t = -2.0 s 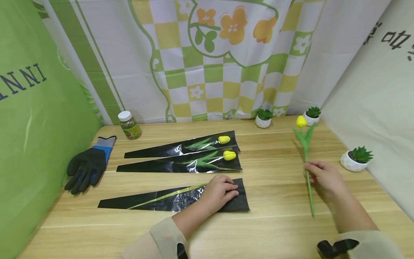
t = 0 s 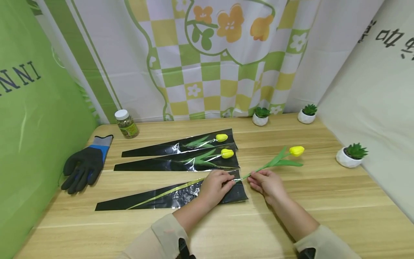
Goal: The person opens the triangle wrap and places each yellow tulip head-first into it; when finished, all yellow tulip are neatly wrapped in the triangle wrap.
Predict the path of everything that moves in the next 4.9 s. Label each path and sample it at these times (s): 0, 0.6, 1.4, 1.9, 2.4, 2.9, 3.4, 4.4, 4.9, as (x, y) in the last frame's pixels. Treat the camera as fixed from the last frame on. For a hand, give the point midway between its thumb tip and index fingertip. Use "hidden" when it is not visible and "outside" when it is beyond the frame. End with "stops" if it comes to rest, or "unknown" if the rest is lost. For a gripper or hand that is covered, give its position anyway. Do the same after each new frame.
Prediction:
yellow tulip with green stem: (268, 165) (262, 169) (260, 171) (260, 170) (260, 170) (261, 168) (260, 167) (253, 169) (253, 169)
right hand: (254, 172) (251, 175) (270, 165) (283, 159) (278, 159) (279, 154) (276, 155) (269, 162) (271, 159)

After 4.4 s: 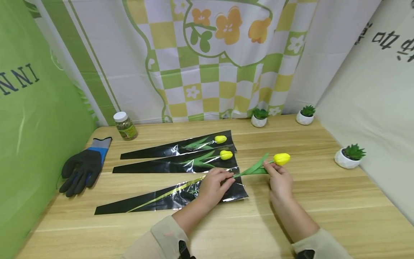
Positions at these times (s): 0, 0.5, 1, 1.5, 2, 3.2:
yellow tulip with green stem: (252, 170) (251, 170) (252, 170) (249, 175) (238, 181) (236, 182)
right hand: (268, 163) (270, 160) (279, 157) (278, 165) (262, 172) (246, 179)

